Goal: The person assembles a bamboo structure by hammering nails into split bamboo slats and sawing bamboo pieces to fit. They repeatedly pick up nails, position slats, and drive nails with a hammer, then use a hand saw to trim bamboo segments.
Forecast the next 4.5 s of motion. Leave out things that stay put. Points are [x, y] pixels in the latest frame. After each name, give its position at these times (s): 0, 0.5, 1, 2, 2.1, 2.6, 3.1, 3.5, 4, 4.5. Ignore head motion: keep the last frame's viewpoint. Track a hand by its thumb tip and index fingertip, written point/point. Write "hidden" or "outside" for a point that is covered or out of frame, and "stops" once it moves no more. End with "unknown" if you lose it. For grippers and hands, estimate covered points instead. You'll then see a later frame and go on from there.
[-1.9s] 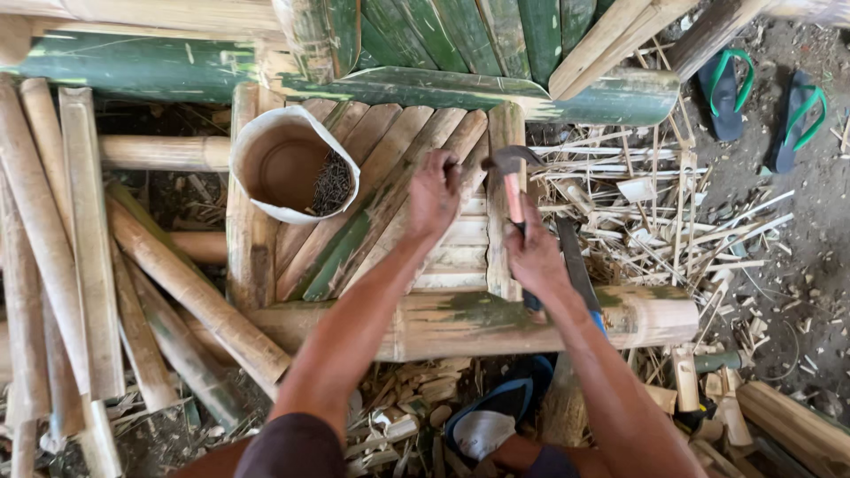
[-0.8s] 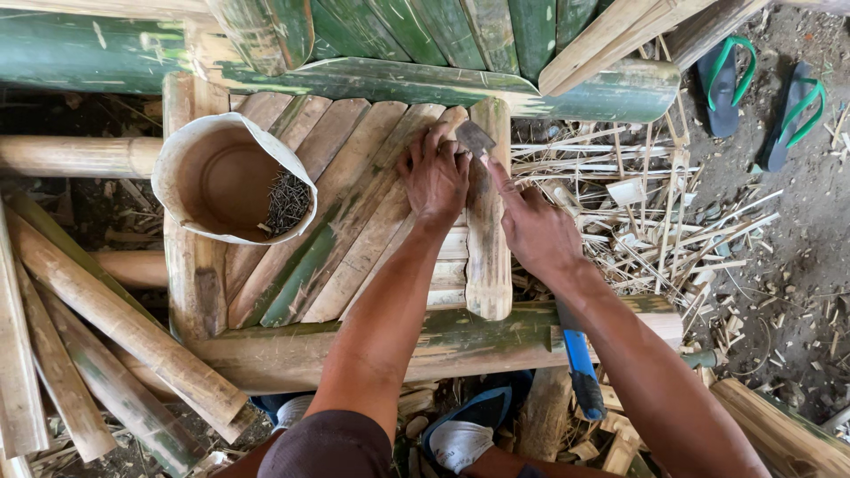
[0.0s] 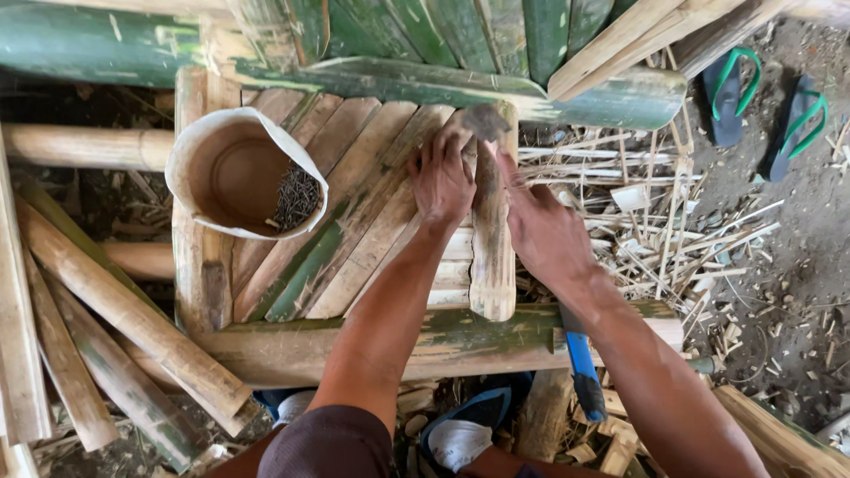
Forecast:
claw hammer with orange and black handle: [518, 193] [528, 197] [534, 208] [511, 195] [512, 193] [509, 201] [525, 250] [439, 376] [420, 357] [423, 351]
left hand: [465, 159]/[459, 133] [467, 170]/[458, 139] [466, 156]/[464, 153] [449, 150]/[440, 115] [445, 159]/[437, 114] [451, 156]/[441, 118] [419, 249]/[421, 225] [363, 322]/[336, 300] [285, 217]/[290, 215] [276, 166]/[283, 161]
right hand: [516, 206]/[507, 148] [525, 209]/[519, 156] [530, 221]/[522, 169] [518, 216]/[505, 164] [511, 206]/[503, 150] [508, 220]/[500, 165] [522, 264]/[536, 215] [435, 388]/[425, 346] [422, 373]/[415, 329] [420, 370]/[420, 325]

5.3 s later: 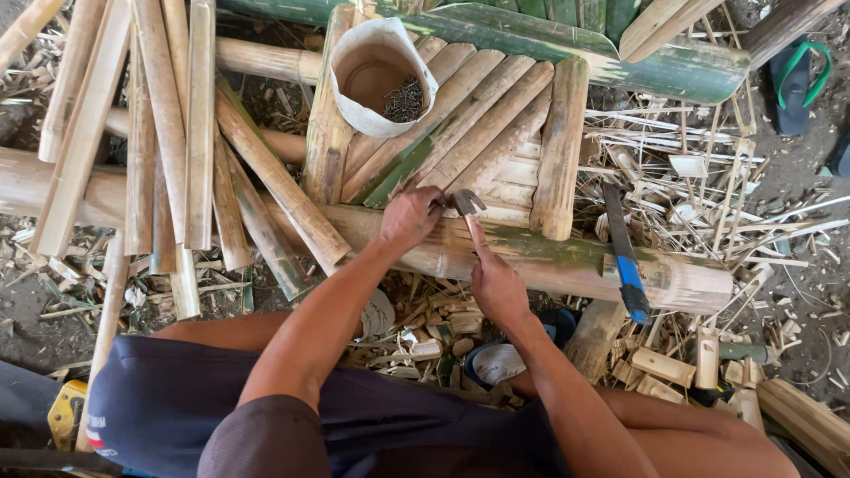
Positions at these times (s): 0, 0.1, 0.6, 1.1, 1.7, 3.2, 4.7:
claw hammer with orange and black handle: [481, 247] [480, 247] [490, 242] [496, 226] [494, 226] [486, 224] [459, 234]
left hand: [435, 209]/[435, 200] [438, 211]/[438, 200] [435, 213]/[432, 205] [434, 212]/[429, 203] [426, 202]/[425, 199] [455, 183]/[460, 118] [448, 165]/[444, 144]
right hand: [476, 265]/[478, 218] [474, 262]/[478, 215] [482, 250]/[485, 204] [481, 236]/[489, 189] [485, 237]/[488, 185] [476, 241]/[476, 207] [455, 232]/[454, 219]

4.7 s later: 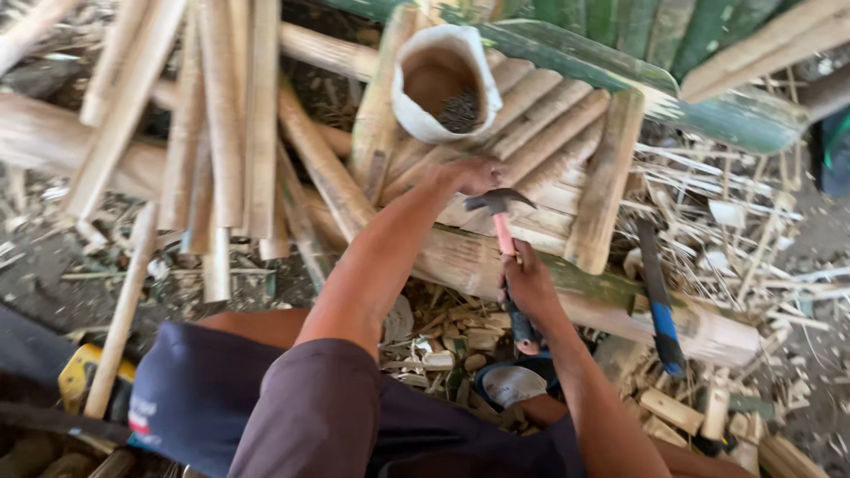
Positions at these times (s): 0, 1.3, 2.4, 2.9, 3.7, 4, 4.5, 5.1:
claw hammer with orange and black handle: [510, 259] [436, 207] stops
green-tinged bamboo slat: [303, 226] [303, 226] [303, 226] [303, 226] hidden hidden hidden [274, 245]
pale hollow-side bamboo slat: [262, 113] [298, 117] [280, 105] [283, 105] [280, 127] [292, 117] [285, 119] [276, 118]
long smooth tan bamboo slat: [223, 100] [193, 71] [128, 82] [119, 115] [148, 79] [164, 74] [169, 94] [169, 94]
mottled yellow-green bamboo slat: hidden hidden [181, 116] [194, 103] [203, 106] [203, 106] [197, 82] [215, 91]
narrow tan bamboo slat: hidden [150, 96] [150, 96] [150, 96] [150, 96] [150, 96] [185, 120] [221, 87]
left hand: [509, 187]/[505, 164] [244, 213]/[212, 138] [161, 178]/[141, 169] [218, 171]/[204, 164] [211, 188]/[175, 149] [185, 187]/[182, 152] [199, 198]/[197, 150] [261, 199]/[229, 144]
right hand: [506, 257]/[505, 242] [329, 240]/[335, 185] [331, 225]/[322, 173] [326, 221]/[328, 168] [271, 270]/[279, 207] [289, 256]/[282, 201] [285, 259]/[278, 208] [276, 253]/[267, 198]

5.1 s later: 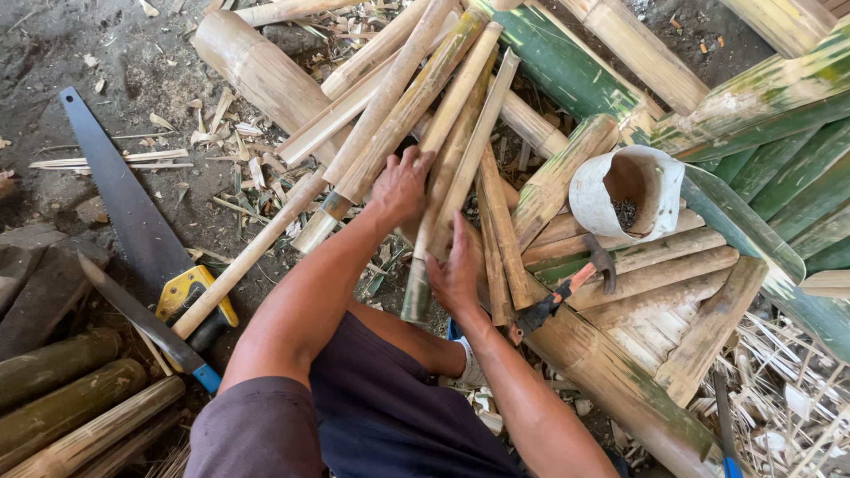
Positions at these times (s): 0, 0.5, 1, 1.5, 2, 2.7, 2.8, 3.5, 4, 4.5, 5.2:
claw hammer with orange and black handle: [566, 287] [566, 287] [566, 287] [566, 287] [578, 317] [590, 312] stops
machete with blue handle: [726, 432] [726, 432] [726, 432] [726, 432] [726, 432] outside outside outside outside outside outside
green-tinged bamboo slat: [428, 246] [404, 225] [408, 211] [442, 214] [584, 353] [688, 392] [693, 422] [709, 363] [687, 367] [677, 375] [669, 370]
pale hollow-side bamboo slat: [475, 149] [468, 176] stops
brown bamboo slat: [494, 252] [493, 221] [472, 208] [476, 223] stops
broad tan bamboo slat with olive edge: [505, 226] [498, 207] [491, 189] [501, 227] stops
left hand: [427, 203]/[430, 149] [427, 209]/[440, 160] [407, 172]/[420, 150] [390, 182]/[415, 158] [594, 343]/[632, 330] [665, 416]/[677, 382] [696, 442]/[717, 421] outside outside outside outside
right hand: [428, 253]/[457, 210] [485, 250]/[519, 219] [447, 244]/[465, 228] [446, 247]/[449, 231] [627, 395]/[628, 366] outside outside outside outside outside outside

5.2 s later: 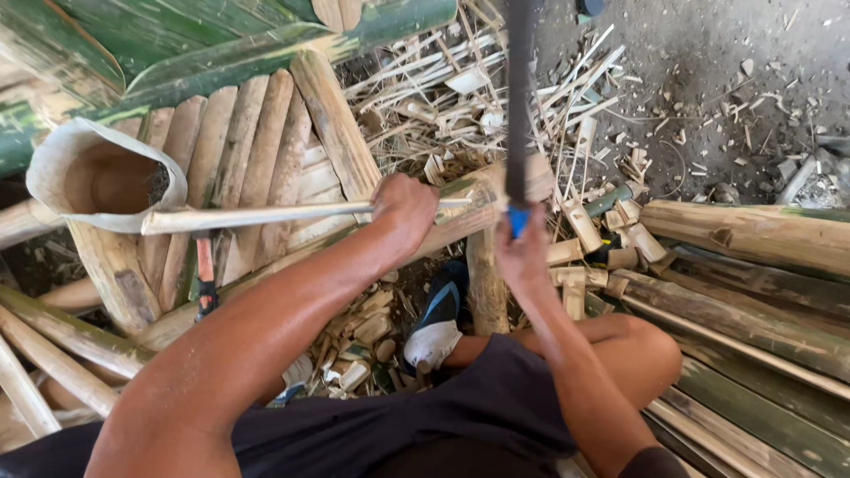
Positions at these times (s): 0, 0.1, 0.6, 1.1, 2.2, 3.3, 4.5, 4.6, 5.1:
machete with blue handle: [518, 119] [462, 179] [460, 174] [468, 173] [399, 215] [407, 224] [496, 175] [512, 156] [499, 173]
green-tinged bamboo slat: [305, 212] [310, 216] [304, 214] [299, 244] [283, 236] [279, 238] [306, 257] [320, 246] [471, 194]
left hand: [398, 226]/[405, 203] [394, 226]/[398, 205] [392, 220]/[398, 198] [322, 224]/[294, 183] [293, 284]/[273, 248] [287, 284]/[272, 251] [292, 208]/[334, 204] [326, 193]/[354, 191] [435, 264]/[421, 250]
right hand: [502, 224]/[510, 216] [485, 235]/[498, 222] [482, 236]/[499, 217] [481, 232]/[493, 227] [415, 211]/[424, 204] [410, 214]/[418, 205] [516, 213]/[530, 191] [545, 227]/[558, 190] [502, 245]/[507, 234]

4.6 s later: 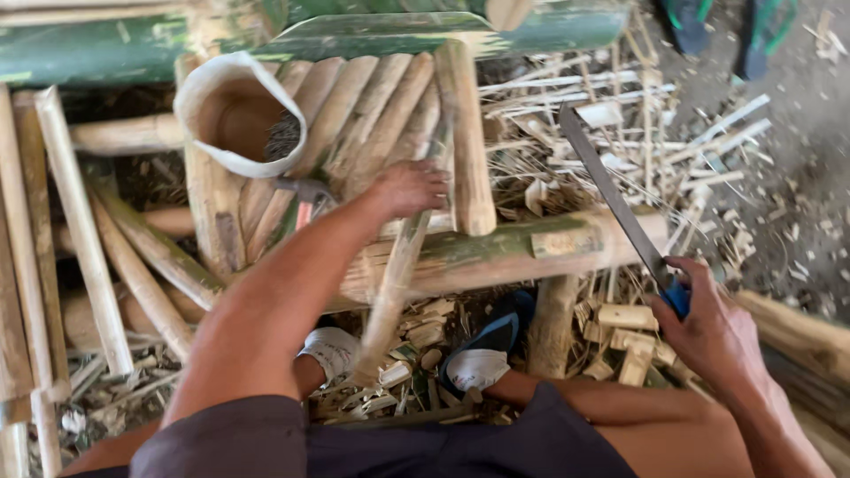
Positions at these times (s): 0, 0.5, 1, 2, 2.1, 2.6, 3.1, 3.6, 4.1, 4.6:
machete with blue handle: [624, 212] [611, 230] [702, 203] [621, 185] [648, 182] [590, 198] [575, 219] [572, 214] [591, 227] [600, 219]
green-tinged bamboo slat: [405, 252] [575, 243] [570, 238] [646, 185] [667, 188] [625, 191] [578, 231] [571, 226] [570, 230] [546, 239]
left hand: [426, 202]/[452, 206] [517, 304]/[506, 284] [516, 303]/[507, 289] [551, 289]/[544, 275] [551, 298]/[548, 272] [539, 304]/[537, 293] [529, 310]/[524, 308] [538, 287]/[522, 301] [533, 278]/[526, 298] [504, 244]/[527, 224]
right hand: [656, 306]/[680, 270] [595, 306]/[601, 294] [604, 295]/[621, 281] [623, 273]/[636, 261] [642, 277]/[657, 266] [609, 281]/[621, 275] [588, 287]/[601, 280] [577, 264]/[587, 265] [590, 280]/[605, 263] [598, 295]/[612, 286]

